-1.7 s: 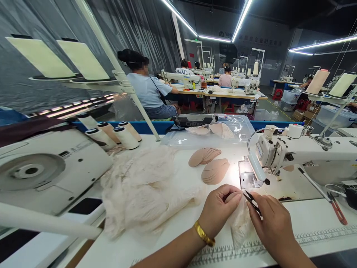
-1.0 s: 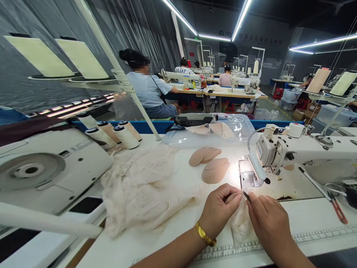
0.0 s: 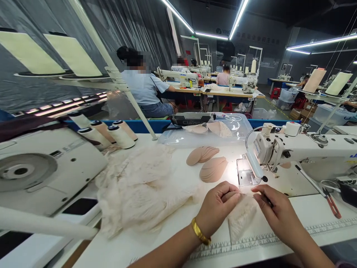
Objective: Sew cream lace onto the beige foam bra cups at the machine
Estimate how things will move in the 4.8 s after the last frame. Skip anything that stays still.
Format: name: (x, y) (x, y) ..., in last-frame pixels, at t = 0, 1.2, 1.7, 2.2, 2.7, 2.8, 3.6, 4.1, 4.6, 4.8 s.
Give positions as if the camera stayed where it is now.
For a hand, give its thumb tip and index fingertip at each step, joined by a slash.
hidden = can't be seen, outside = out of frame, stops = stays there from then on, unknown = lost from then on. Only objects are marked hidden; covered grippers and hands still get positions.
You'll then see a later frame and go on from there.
black thread snips: (267, 199) (264, 208) (263, 200) (268, 198) (270, 205) (266, 211) (260, 223) (260, 206) (262, 197) (258, 206)
beige foam cup with lace attached: (242, 216) (242, 223) (243, 223) (248, 220) (240, 229) (237, 230) (239, 239) (234, 226) (238, 225) (239, 225)
left hand: (240, 195)/(239, 198) (245, 199)/(243, 204) (245, 201)/(243, 205) (250, 208)/(247, 196) (251, 206)/(241, 212) (250, 204)/(240, 212) (248, 202)/(248, 210) (240, 191)/(244, 194) (247, 204)/(245, 200) (247, 203)/(244, 200)
right hand: (256, 196)/(252, 194) (253, 205)/(253, 208) (254, 196)/(257, 203) (258, 199)/(254, 203) (261, 207)/(261, 216) (257, 212)/(258, 221) (254, 234)/(256, 237) (247, 211)/(251, 210) (255, 199)/(255, 203) (249, 205)/(251, 208)

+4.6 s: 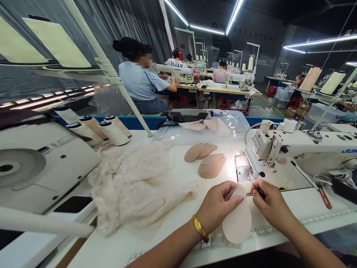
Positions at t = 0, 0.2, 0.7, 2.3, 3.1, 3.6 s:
black thread snips: (259, 191) (256, 200) (270, 194) (302, 181) stops
beige foam cup with lace attached: (237, 217) (237, 217) (237, 224) (248, 217) (251, 200) (251, 211)
left hand: (245, 197)/(243, 195) (245, 197)/(243, 195) (246, 204)/(244, 205) (245, 193)/(249, 198) (255, 202)/(258, 201) (235, 199)/(244, 204)
right hand: (253, 193)/(253, 196) (248, 199)/(249, 202) (263, 195)/(263, 200) (255, 213)/(258, 189) (255, 214)/(258, 182) unknown

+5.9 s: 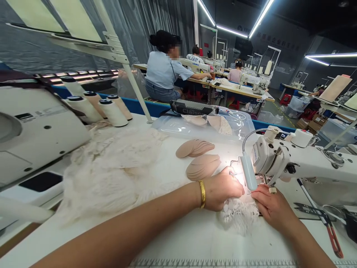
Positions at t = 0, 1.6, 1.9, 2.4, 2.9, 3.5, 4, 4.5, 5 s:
beige foam cup with lace attached: (240, 211) (243, 196) (242, 197) (224, 147) stops
cream lace piece: hidden hidden hidden (148, 200) (188, 214) (230, 235) (204, 249) (211, 230) (211, 228)
right hand: (260, 199)/(251, 201) (267, 189)/(261, 189) (267, 189)/(261, 187) unknown

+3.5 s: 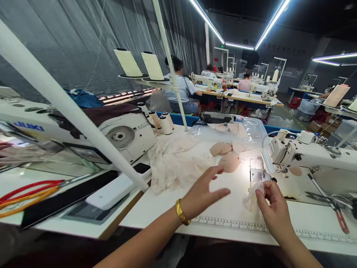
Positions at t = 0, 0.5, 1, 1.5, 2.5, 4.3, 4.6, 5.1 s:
cream lace piece: (255, 199) (240, 206) (241, 200) (241, 198) (253, 192) (245, 175) (246, 170) (246, 168)
beige foam bra cup: hidden hidden (226, 149) (227, 148) (252, 182) (256, 186) (256, 183) (258, 181)
left hand: (229, 190)/(227, 168) (249, 185)/(243, 189) (227, 158)/(225, 151) (219, 146)/(217, 146) (251, 186)/(244, 181) (256, 188)/(257, 190) (259, 182)/(256, 185) (260, 180)/(259, 182)
right hand: (258, 190)/(259, 194) (254, 192)/(251, 193) (255, 184)/(258, 191) (255, 183)/(256, 191) (267, 185)/(264, 188) (270, 190)/(260, 188) (269, 186)/(261, 184) (271, 185)/(264, 184)

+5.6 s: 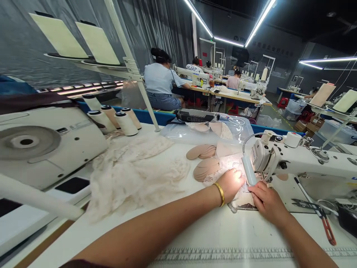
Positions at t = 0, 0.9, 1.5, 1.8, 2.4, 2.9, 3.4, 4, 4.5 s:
cream lace piece: (231, 179) (236, 221) (236, 223) (237, 223) (251, 231) (242, 230) (244, 227) (246, 223) (247, 214)
beige foam bra cup: (242, 193) (236, 221) (236, 223) (237, 223) (251, 231) (242, 219) (243, 219) (245, 216) (246, 208)
right hand: (256, 194)/(248, 194) (242, 232)/(250, 205) (250, 224)/(252, 205) (249, 225)/(251, 207) (251, 220)/(249, 204) (257, 195)/(248, 200) (258, 196)/(248, 196) stops

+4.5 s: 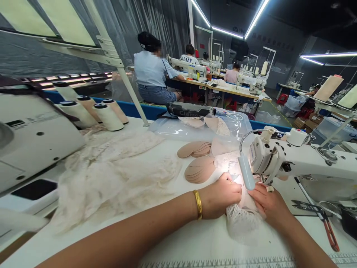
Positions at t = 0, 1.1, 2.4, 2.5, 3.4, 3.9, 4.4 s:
cream lace piece: (244, 217) (247, 198) (243, 192) (243, 195) (238, 186) stops
beige foam bra cup: (244, 211) (246, 195) (244, 195) (244, 198) (240, 191) (241, 191) (241, 188)
left hand: (221, 200)/(231, 205) (235, 190)/(233, 201) (231, 205)/(231, 210) (231, 204)/(232, 210) (225, 194)/(230, 197) stops
right hand: (258, 198)/(247, 195) (263, 194)/(253, 191) (261, 195)/(250, 194) (260, 195)/(248, 191) (257, 197)/(244, 193) (259, 195)/(245, 185) (260, 194)/(246, 183)

